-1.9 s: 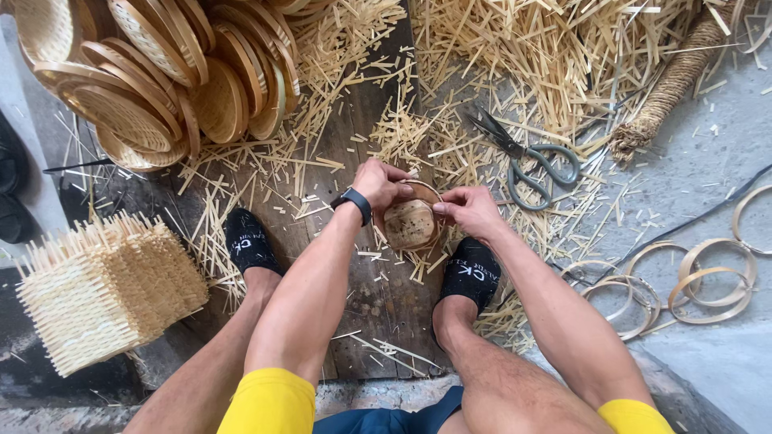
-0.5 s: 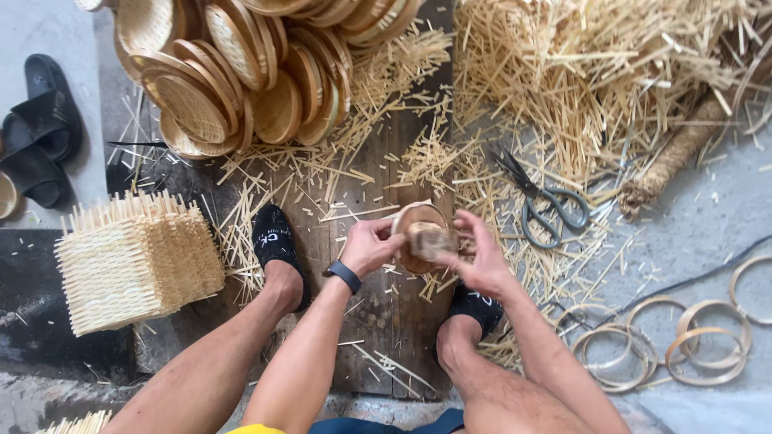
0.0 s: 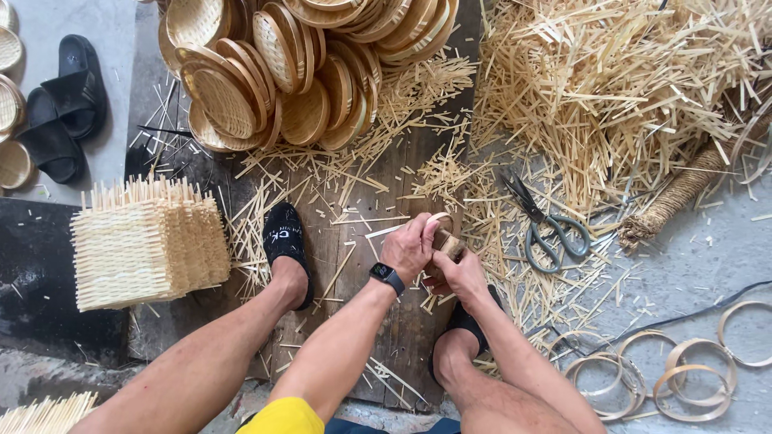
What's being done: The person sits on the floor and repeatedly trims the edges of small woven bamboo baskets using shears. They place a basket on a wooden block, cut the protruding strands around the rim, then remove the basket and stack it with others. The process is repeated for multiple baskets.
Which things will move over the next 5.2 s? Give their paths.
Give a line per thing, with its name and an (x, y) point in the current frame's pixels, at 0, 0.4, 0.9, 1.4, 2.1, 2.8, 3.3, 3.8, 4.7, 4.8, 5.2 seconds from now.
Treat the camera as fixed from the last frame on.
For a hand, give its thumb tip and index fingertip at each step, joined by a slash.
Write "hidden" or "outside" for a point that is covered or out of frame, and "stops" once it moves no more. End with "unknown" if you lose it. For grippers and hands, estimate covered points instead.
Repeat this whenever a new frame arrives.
small round woven bamboo basket: (432, 237) (430, 231) outside outside stops
round wooden mold block: (445, 247) (444, 243) (483, 246) (428, 238) (421, 221) (421, 221) (421, 221) (421, 221) hidden hidden hidden
woven bamboo mat with protruding strands: (118, 251) (118, 251) (118, 251) (118, 251) (118, 251) (118, 251) (100, 217) (108, 227) (410, 230) (413, 229) (411, 237)
left hand: (434, 222)/(429, 216) (428, 214)/(430, 223) outside/(282, 3) (410, 219)/(414, 218) (179, 293)/(150, 219) (194, 268)/(144, 203) (142, 279)/(134, 216) (139, 281)/(132, 229) (393, 273)/(411, 256) (399, 282)/(413, 259) (384, 238)/(379, 232)
right hand: (433, 252)/(434, 255) (437, 252)/(440, 253) (496, 255)/(483, 244) (466, 234)/(442, 226) (457, 251)/(454, 255) (461, 253)/(457, 257) (460, 252)/(454, 256) (460, 254)/(454, 257) (451, 236)/(449, 228) (444, 236)/(450, 230) (440, 246)/(448, 242)

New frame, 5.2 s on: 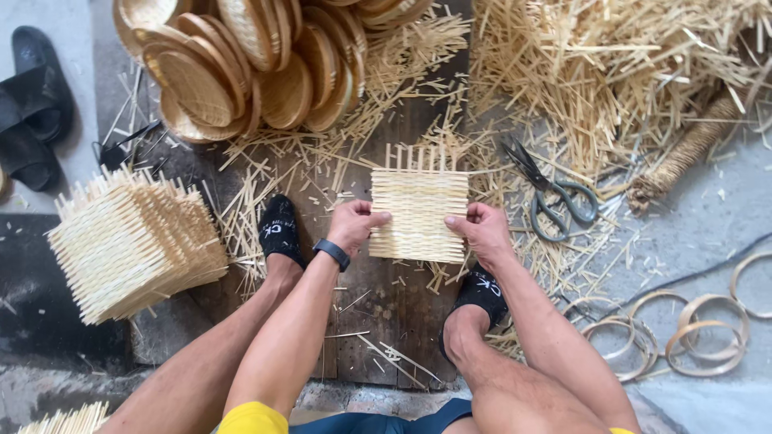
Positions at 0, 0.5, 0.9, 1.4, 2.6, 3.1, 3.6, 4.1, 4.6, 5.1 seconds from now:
woven bamboo mat with protruding strands: (417, 213) (412, 231) (415, 221) stops
thin bamboo ring: (755, 285) (755, 285) (755, 285) (612, 244) (449, 299) (421, 231) (417, 243) (418, 213) (412, 218) (410, 215)
left hand: (388, 216)/(381, 211) (349, 215)/(342, 206) (288, 213)/(281, 207) (534, 265)/(551, 228) (380, 187)/(391, 245) (377, 171)/(378, 192) (385, 175)/(375, 199) (385, 206)/(381, 203) (379, 210)/(372, 203) (379, 207)/(374, 201)
right hand: (447, 220)/(455, 215) (610, 234)/(607, 235) (740, 297)/(765, 295) (630, 258)/(624, 250) (403, 246)/(422, 241) (471, 177)/(454, 206) (452, 193)/(457, 215) (451, 208)/(455, 199) (446, 214)/(450, 208) (443, 210)/(445, 208)

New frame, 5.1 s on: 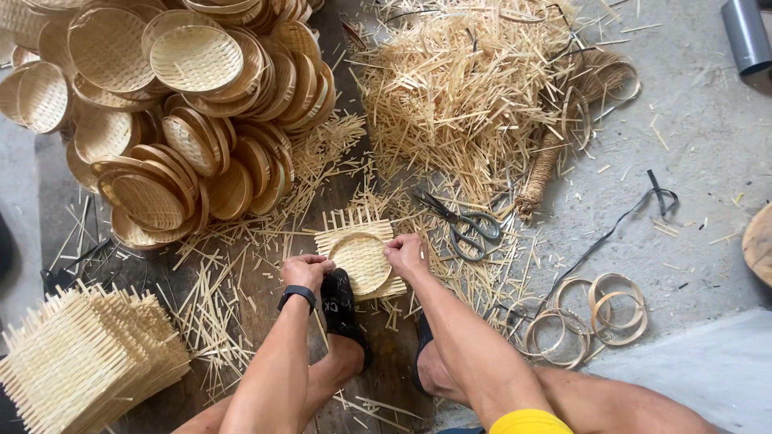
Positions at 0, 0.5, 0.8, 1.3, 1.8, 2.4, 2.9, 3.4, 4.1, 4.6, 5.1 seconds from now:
left hand: (331, 262)/(326, 258) (329, 267)/(323, 261) (330, 264)/(324, 256) (358, 237)/(357, 235) (357, 240)/(355, 238) (356, 242)/(355, 242) (358, 235)/(352, 244) (357, 229)/(349, 231) (339, 250)/(327, 244) (360, 293)/(369, 284) (374, 273)/(372, 242)
right hand: (385, 251)/(387, 249) (382, 252)/(385, 248) (387, 252)/(390, 260) (366, 301)/(364, 318) (365, 303)/(363, 316) (368, 303)/(366, 313) (375, 240)/(382, 247) (382, 222)/(389, 229) (366, 203)/(369, 210) (483, 239)/(487, 234) (476, 258)/(480, 241)

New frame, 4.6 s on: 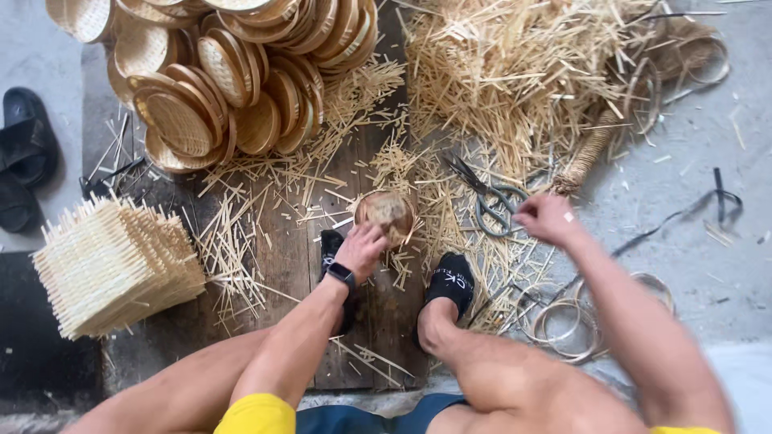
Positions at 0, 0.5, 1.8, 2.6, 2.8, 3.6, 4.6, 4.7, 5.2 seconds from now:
large metal shears: (485, 194) (486, 201) (444, 224) (466, 206) (457, 216) (445, 223) (442, 209) (442, 210) (445, 218)
left hand: (374, 249)/(385, 241) (391, 231)/(394, 198) (410, 231)/(390, 200) (395, 235)/(384, 200) (378, 241)/(402, 218) (395, 238)/(392, 202) (371, 240)/(392, 219) (369, 242)/(389, 221) (378, 251)/(389, 221)
right hand: (512, 215)/(517, 211) (500, 236)/(508, 218) (460, 242)/(471, 234) (466, 222)/(484, 215) (443, 231)/(460, 242) (454, 243)/(472, 228) (450, 231)/(466, 208) (452, 231)/(466, 207) (463, 223)/(470, 217)

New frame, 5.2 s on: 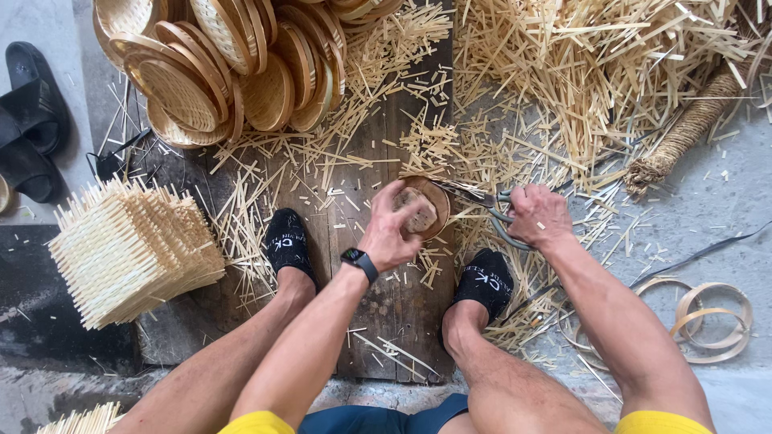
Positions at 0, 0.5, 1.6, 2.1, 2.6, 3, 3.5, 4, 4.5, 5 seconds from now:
round wooden mold block: (417, 210) (415, 211) (413, 204) (414, 206) (415, 210) (418, 218) (426, 237) (418, 235) stops
woven bamboo mat with protruding strands: (417, 209) (415, 210) (413, 206) (414, 207) (415, 209) (417, 213) (426, 231) (417, 239) stops
thin bamboo ring: (417, 209) (415, 210) (413, 206) (414, 207) (415, 207) (417, 212) (426, 229) (417, 239) stops
large metal shears: (490, 203) (488, 200) (484, 196) (485, 199) (497, 190) (545, 164) stops
left hand: (410, 241)/(423, 208) (426, 237)/(418, 189) (412, 226)/(411, 184) (431, 228)/(427, 191) (424, 234)/(427, 195) (405, 194)/(403, 181) (420, 205)/(418, 195) (393, 241)/(400, 242) (398, 253)/(402, 244) (395, 243)/(397, 237)
right hand: (510, 207)/(520, 201) (511, 210)/(516, 198) (506, 211)/(515, 191) (502, 217)/(517, 198) (507, 201)/(526, 206) (496, 210)/(510, 191) (448, 215)/(447, 208) (448, 236)/(450, 241) (444, 246)/(446, 249) (453, 254)/(446, 258)

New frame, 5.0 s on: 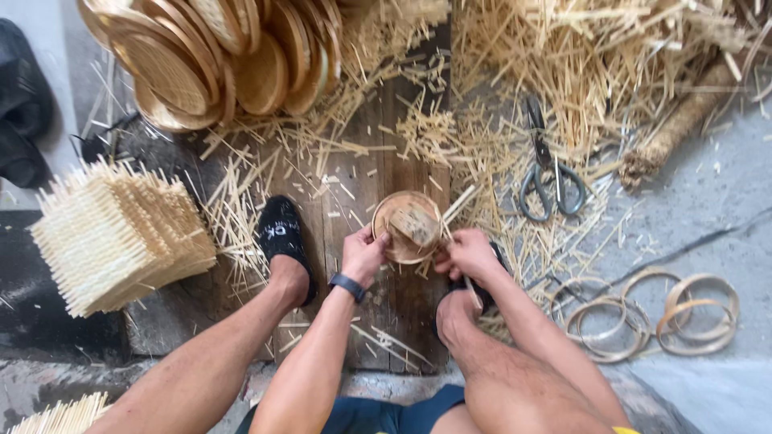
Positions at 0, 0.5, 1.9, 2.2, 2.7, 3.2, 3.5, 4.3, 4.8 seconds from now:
round wooden mold block: (410, 225) (438, 201) (422, 199) (411, 194) (407, 189) stops
woven bamboo mat with protruding strands: (408, 228) (422, 192) hidden hidden hidden hidden hidden hidden hidden
thin bamboo ring: (408, 228) (422, 191) hidden hidden hidden hidden hidden hidden hidden
square woven bamboo mat: (89, 242) (89, 242) (89, 242) (89, 242) (88, 215) (69, 194) (109, 177) outside (39, 33)
square woven bamboo mat: hidden hidden hidden hidden hidden hidden (139, 176) (30, 145) (128, 122)
left hand: (388, 233)/(391, 226) (421, 183)/(415, 174) (404, 178)/(412, 183) (340, 189)/(328, 155) (137, 270)/(105, 216) (64, 218)/(54, 206) (163, 251)/(116, 209) outside (33, 110)/(34, 100)
right hand: (447, 244)/(440, 248) (418, 212)/(427, 208) (466, 185)/(438, 190) (435, 194)/(434, 181) (438, 197)/(436, 189) (438, 197)/(435, 191) (439, 200)/(436, 197) (440, 200)/(437, 199) (461, 187)/(452, 190)

